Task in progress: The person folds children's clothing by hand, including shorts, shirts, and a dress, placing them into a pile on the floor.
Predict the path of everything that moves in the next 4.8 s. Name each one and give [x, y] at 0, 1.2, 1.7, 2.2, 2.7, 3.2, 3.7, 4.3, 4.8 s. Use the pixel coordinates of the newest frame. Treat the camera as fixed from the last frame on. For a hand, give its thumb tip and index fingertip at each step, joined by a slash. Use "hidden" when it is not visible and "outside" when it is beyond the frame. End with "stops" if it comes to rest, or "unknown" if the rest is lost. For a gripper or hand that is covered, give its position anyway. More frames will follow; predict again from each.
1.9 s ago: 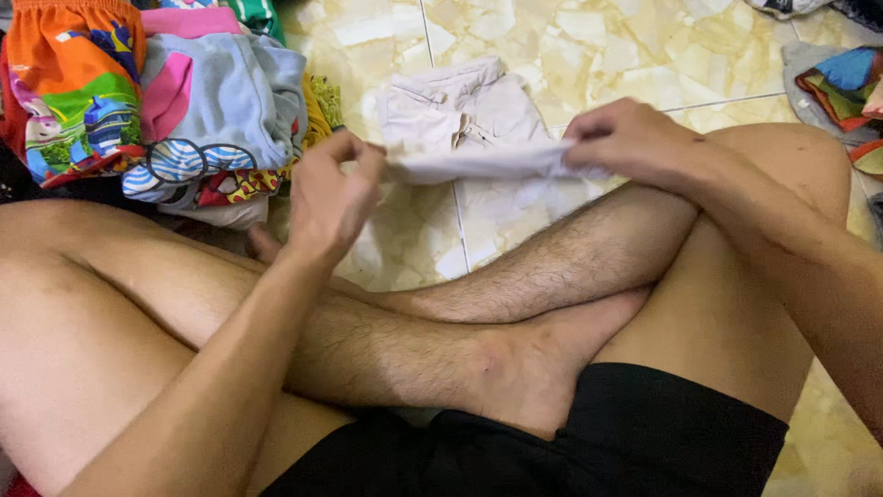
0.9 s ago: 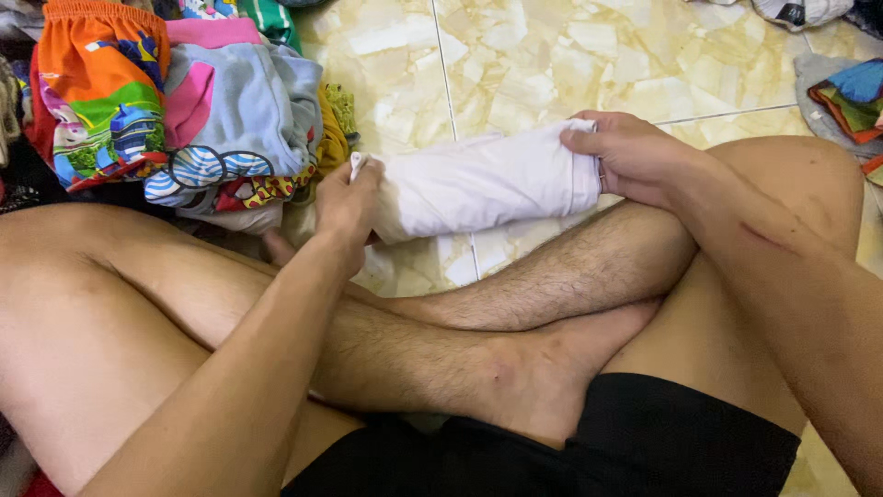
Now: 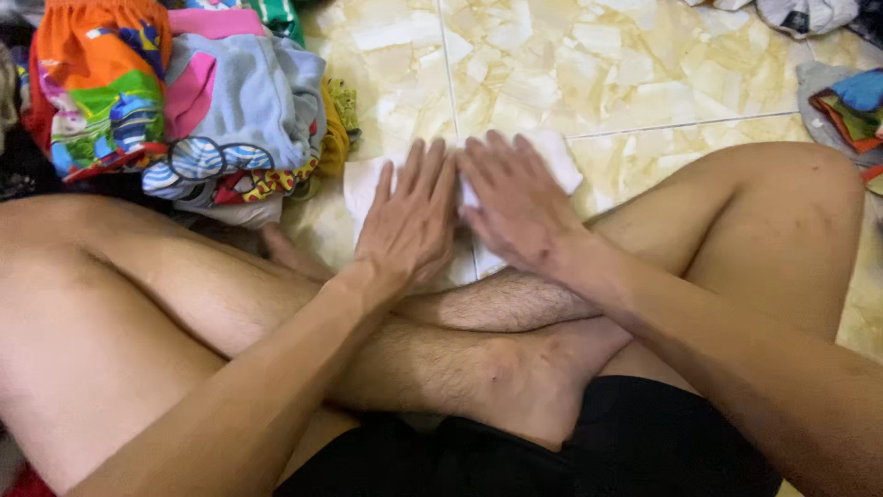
white children's shorts: [461, 186] [451, 181] [481, 169] [451, 176] [445, 174] [133, 22] [116, 50] [85, 83] [85, 83]
left hand: [450, 221]/[454, 164] [397, 200]/[346, 179] [423, 215]/[386, 202] [427, 164]/[415, 200] [420, 189]/[403, 189] outside [157, 145]/[65, 86] [568, 144]/[582, 85] outside
right hand: [458, 218]/[458, 164] [515, 164]/[575, 162] [552, 151]/[560, 128] [418, 238]/[416, 204] [468, 161]/[476, 171] outside [47, 77]/[117, 82] [556, 87]/[551, 79] outside

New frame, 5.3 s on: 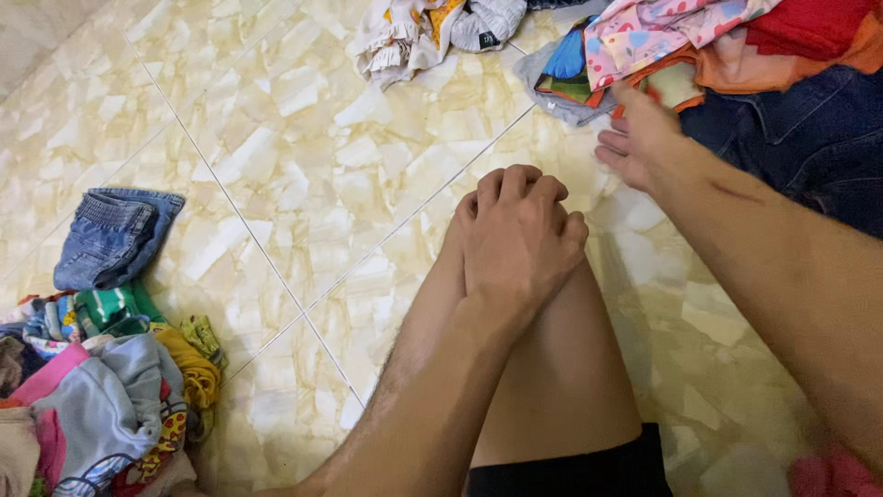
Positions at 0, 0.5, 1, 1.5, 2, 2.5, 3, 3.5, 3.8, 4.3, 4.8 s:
orange dress with floral print: [704, 75] [687, 73] [657, 91] [416, 181] [339, 256] [309, 353] [354, 275] [337, 342] [267, 334] [281, 334] [312, 294]
left hand: [571, 226]/[561, 203] [569, 227]/[560, 210] [565, 222]/[558, 198] [386, 293]/[388, 284] [299, 392]/[310, 382] [256, 406]/[250, 377] [243, 341]/[266, 335] [292, 355]/[302, 351] [164, 358]/[191, 361] [173, 362]/[213, 364] [195, 364]/[209, 367]
right hand: [616, 86]/[616, 111] [652, 58]/[656, 74] [613, 121]/[617, 124] [320, 260]/[366, 261] [314, 285]/[367, 271] [307, 351]/[295, 342] [328, 282]/[326, 269] [295, 304]/[295, 339] [281, 331]/[305, 288] [233, 298]/[214, 333] [309, 236]/[326, 225]

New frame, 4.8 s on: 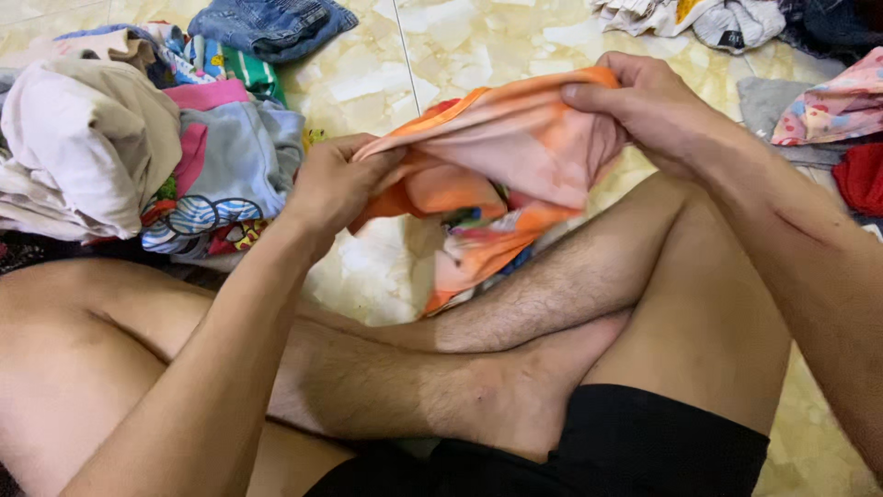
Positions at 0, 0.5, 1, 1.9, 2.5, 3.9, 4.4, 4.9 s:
orange dress with floral print: [497, 166] [521, 196] [507, 193] [498, 104] [486, 127] [498, 128] stops
left hand: [403, 155]/[410, 166] [428, 256]/[420, 260] [382, 154]/[403, 171] [426, 231]/[411, 221] [366, 168]/[382, 188] [365, 199]/[362, 216] [337, 215]/[342, 202] [361, 241]/[347, 246]
right hand: [566, 101]/[592, 100] [612, 115]/[628, 115] [612, 136]/[576, 172] [512, 257]/[526, 191] [563, 131]/[557, 141] [565, 213]/[575, 165] [621, 125]/[621, 147] [630, 158]/[602, 151]

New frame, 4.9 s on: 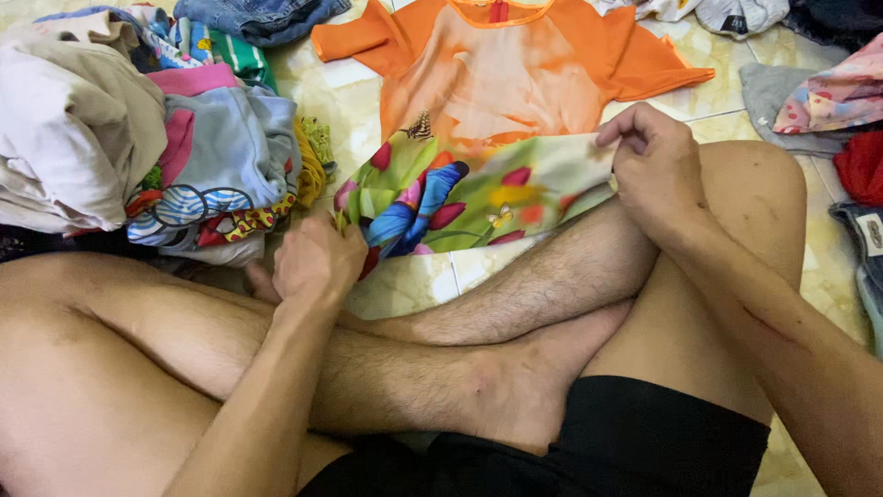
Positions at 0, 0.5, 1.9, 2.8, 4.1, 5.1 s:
orange dress with floral print: [490, 117] [495, 116] [499, 131] [487, 159] [489, 128] [473, 161]
left hand: [352, 233]/[338, 239] [306, 176]/[303, 181] [362, 164]/[327, 130] [342, 276]/[345, 238] [372, 124]/[336, 109] [372, 235]/[327, 217]
right hand: [628, 148]/[600, 141] [632, 135]/[636, 107] [640, 130]/[633, 119] [638, 205]/[617, 190] [590, 127]/[614, 135] [596, 198]/[594, 194]

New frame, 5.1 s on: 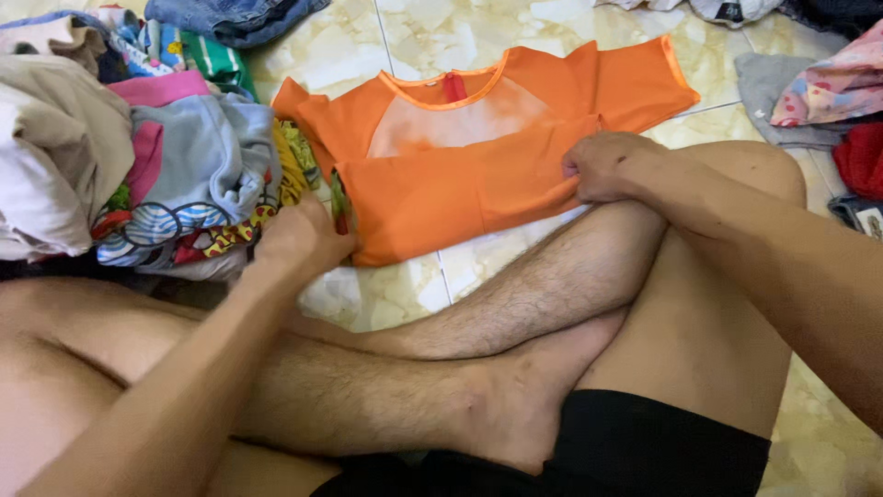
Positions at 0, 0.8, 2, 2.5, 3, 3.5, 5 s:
orange dress with floral print: [462, 163] [461, 115] [454, 97] [448, 92] [455, 92] [467, 135] [397, 164]
left hand: [359, 244]/[313, 226] [319, 144]/[310, 156] [325, 132]/[325, 128] [311, 90]/[308, 91] [330, 149]/[333, 159] [358, 189]/[347, 211] [371, 184]/[380, 179]
right hand: [590, 198]/[588, 193] [609, 86]/[615, 87] [649, 97]/[655, 91] [529, 91]/[541, 79] [579, 90]/[596, 113] [587, 116]/[592, 111] [400, 167]/[394, 133]

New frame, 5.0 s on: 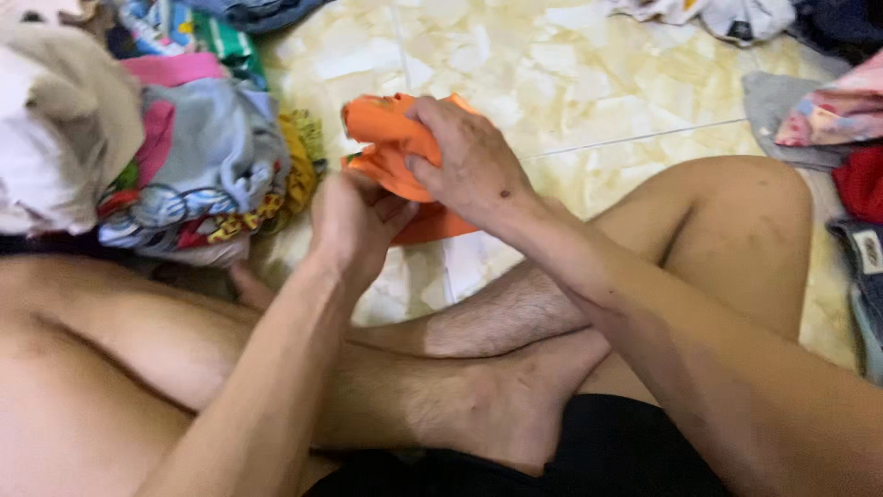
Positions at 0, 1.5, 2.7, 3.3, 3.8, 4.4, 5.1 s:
orange dress with floral print: [411, 163] [402, 186] [414, 196] [430, 220] [407, 144] outside outside
left hand: [384, 181]/[392, 177] [356, 190]/[335, 190] [438, 246]/[414, 202] [397, 252]/[359, 249] [317, 165]/[304, 154] outside [662, 142]/[662, 122]
right hand: [414, 167]/[410, 131] [460, 193]/[476, 202] [440, 236]/[448, 193] [458, 214]/[469, 206] [458, 99]/[467, 95] outside [648, 49]/[657, 51]

